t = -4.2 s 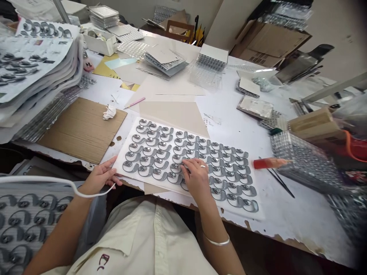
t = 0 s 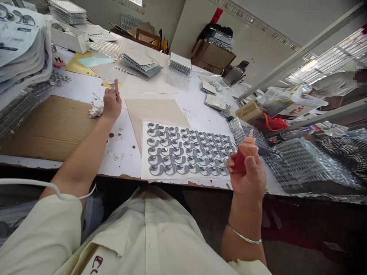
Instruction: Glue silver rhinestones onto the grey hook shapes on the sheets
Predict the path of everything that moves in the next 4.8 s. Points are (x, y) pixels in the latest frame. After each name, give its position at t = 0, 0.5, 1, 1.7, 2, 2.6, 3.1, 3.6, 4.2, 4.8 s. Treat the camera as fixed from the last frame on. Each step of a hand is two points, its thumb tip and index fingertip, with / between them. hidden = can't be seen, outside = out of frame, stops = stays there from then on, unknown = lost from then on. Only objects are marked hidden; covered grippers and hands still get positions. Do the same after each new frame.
red glue squeeze bottle: (245, 154) (260, 181) (233, 151) (199, 144) (199, 145) (197, 147) (180, 152) (172, 155) stops
pink tweezers: (116, 89) (134, 110) (139, 184) (143, 185) (139, 184) (147, 187) (150, 194) (152, 200) stops
left hand: (117, 96)/(119, 93) (146, 112)/(146, 111) (153, 172)/(155, 168) (153, 175)/(157, 171) (151, 174)/(153, 172) (154, 176)/(159, 173) stops
right hand: (249, 156)/(242, 148) (283, 183)/(252, 169) (255, 149)/(226, 149) (207, 138)/(194, 139) (207, 137)/(194, 140) (200, 143)/(192, 145) (178, 149)/(176, 148) (164, 154)/(165, 157) stops

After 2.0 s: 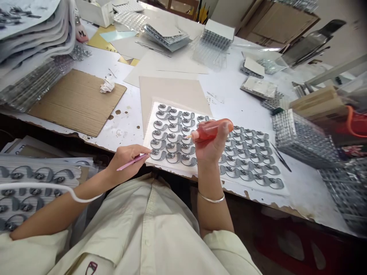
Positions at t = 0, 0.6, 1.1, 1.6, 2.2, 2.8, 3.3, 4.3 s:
red glue squeeze bottle: (212, 131) (207, 131) (184, 135) (173, 138) stops
pink tweezers: (132, 162) (140, 167) (141, 174) (142, 180) stops
left hand: (147, 155)/(150, 153) (150, 158)/(156, 155) stops
right hand: (225, 121)/(208, 125) (212, 127)/(202, 130) (181, 131)/(180, 131) (165, 135)/(165, 139) (164, 136)/(165, 141) (164, 136)/(164, 141) (166, 136)/(165, 140) (166, 136)/(167, 140)

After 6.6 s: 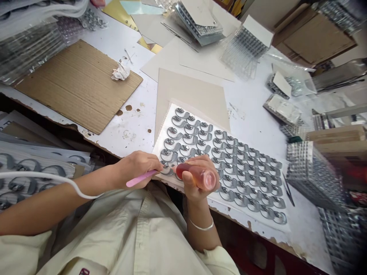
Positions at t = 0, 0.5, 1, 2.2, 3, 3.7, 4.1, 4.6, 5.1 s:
red glue squeeze bottle: (196, 176) (195, 175) (192, 173) (196, 146) (194, 144) (196, 144) stops
pink tweezers: (143, 178) (142, 170) (142, 166) (148, 181) stops
left hand: (158, 170)/(162, 173) (158, 168)/(162, 170) (159, 167)/(162, 168) (164, 162)/(167, 162) (164, 161)/(167, 162) (163, 160)/(167, 162) stops
right hand: (182, 171)/(188, 166) (183, 170)/(187, 167) (182, 169)/(185, 165) (187, 140)/(184, 148) (185, 138)/(184, 146) (188, 138)/(188, 144) stops

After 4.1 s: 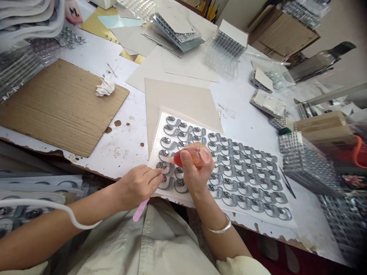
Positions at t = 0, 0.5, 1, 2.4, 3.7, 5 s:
red glue squeeze bottle: (192, 157) (192, 158) (192, 158) (190, 168) (188, 167) (253, 151)
pink tweezers: (143, 205) (143, 204) (142, 204) (138, 177) (137, 171) (163, 155)
left hand: (159, 179)/(164, 178) (158, 178)/(164, 178) (157, 178)/(164, 178) (157, 172)/(159, 172) (158, 170)/(159, 170) (158, 153)/(165, 149)
right hand: (183, 150)/(182, 159) (182, 151)/(183, 158) (182, 152)/(182, 160) (178, 163)/(180, 167) (176, 161)/(178, 167) (273, 138)/(260, 151)

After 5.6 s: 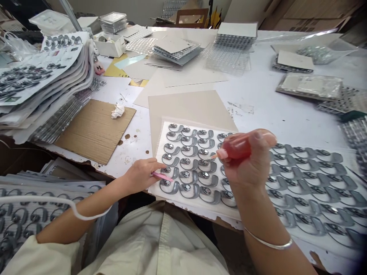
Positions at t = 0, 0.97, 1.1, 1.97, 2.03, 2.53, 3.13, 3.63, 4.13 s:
red glue squeeze bottle: (242, 145) (244, 147) (244, 146) (226, 152) (219, 157) (194, 165) (200, 159) (195, 160) (196, 162)
pink tweezers: (162, 176) (164, 159) (163, 157) (154, 139) (157, 140) (163, 138) (134, 115) (179, 149) (181, 158)
crumpled white tissue: (118, 111) (118, 111) (118, 111) (118, 111) (118, 111) (118, 111) (131, 125) (184, 147) (180, 148)
grey hook shape with rhinestone: (170, 159) (171, 161) (169, 159) (161, 151) (163, 153) (170, 157) (177, 150) hidden hidden
left hand: (159, 173)/(165, 168) (166, 159)/(168, 158) unknown
right hand: (254, 131)/(250, 148) (255, 132)/(250, 149) (255, 132)/(250, 148) (240, 136)/(220, 146) (226, 143)/(207, 150) (191, 158)/(183, 157) (195, 152)/(188, 151) (191, 154)/(187, 152) (197, 152)/(190, 154)

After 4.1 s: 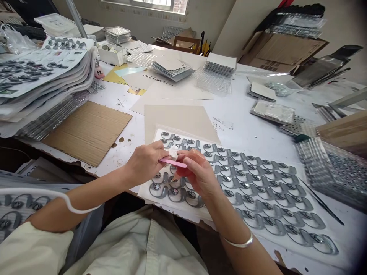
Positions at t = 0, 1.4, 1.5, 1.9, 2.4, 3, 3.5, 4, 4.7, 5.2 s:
red glue squeeze bottle: (185, 166) (210, 156) (210, 155) (204, 157) (188, 162) (201, 159) (203, 157) (219, 145) (197, 132) (178, 144)
pink tweezers: (172, 162) (153, 169) (154, 164) (150, 155) (150, 143) (151, 175) (139, 159) (142, 129) (141, 149) (132, 174)
crumpled white tissue: (171, 154) (125, 132) stops
grey hook shape with rhinestone: hidden hidden hidden (163, 158) (162, 155) (158, 165) stops
left hand: (168, 157)/(166, 161) (155, 163)/(159, 162) (156, 160)/(160, 159) (160, 155)/(156, 159) (163, 153)/(158, 158) (150, 165)/(155, 166) (140, 156)/(144, 157) (151, 131)/(157, 135) (152, 150)/(160, 145) (144, 170)/(155, 166)
right hand: (186, 157)/(180, 159) (218, 144)/(203, 146) (216, 144)/(203, 145) (209, 146)/(200, 148) (189, 153)/(180, 153) (205, 147)/(194, 149) (209, 144)/(197, 147) (232, 132)/(206, 139) (198, 123)/(196, 135) (172, 139)/(174, 143)

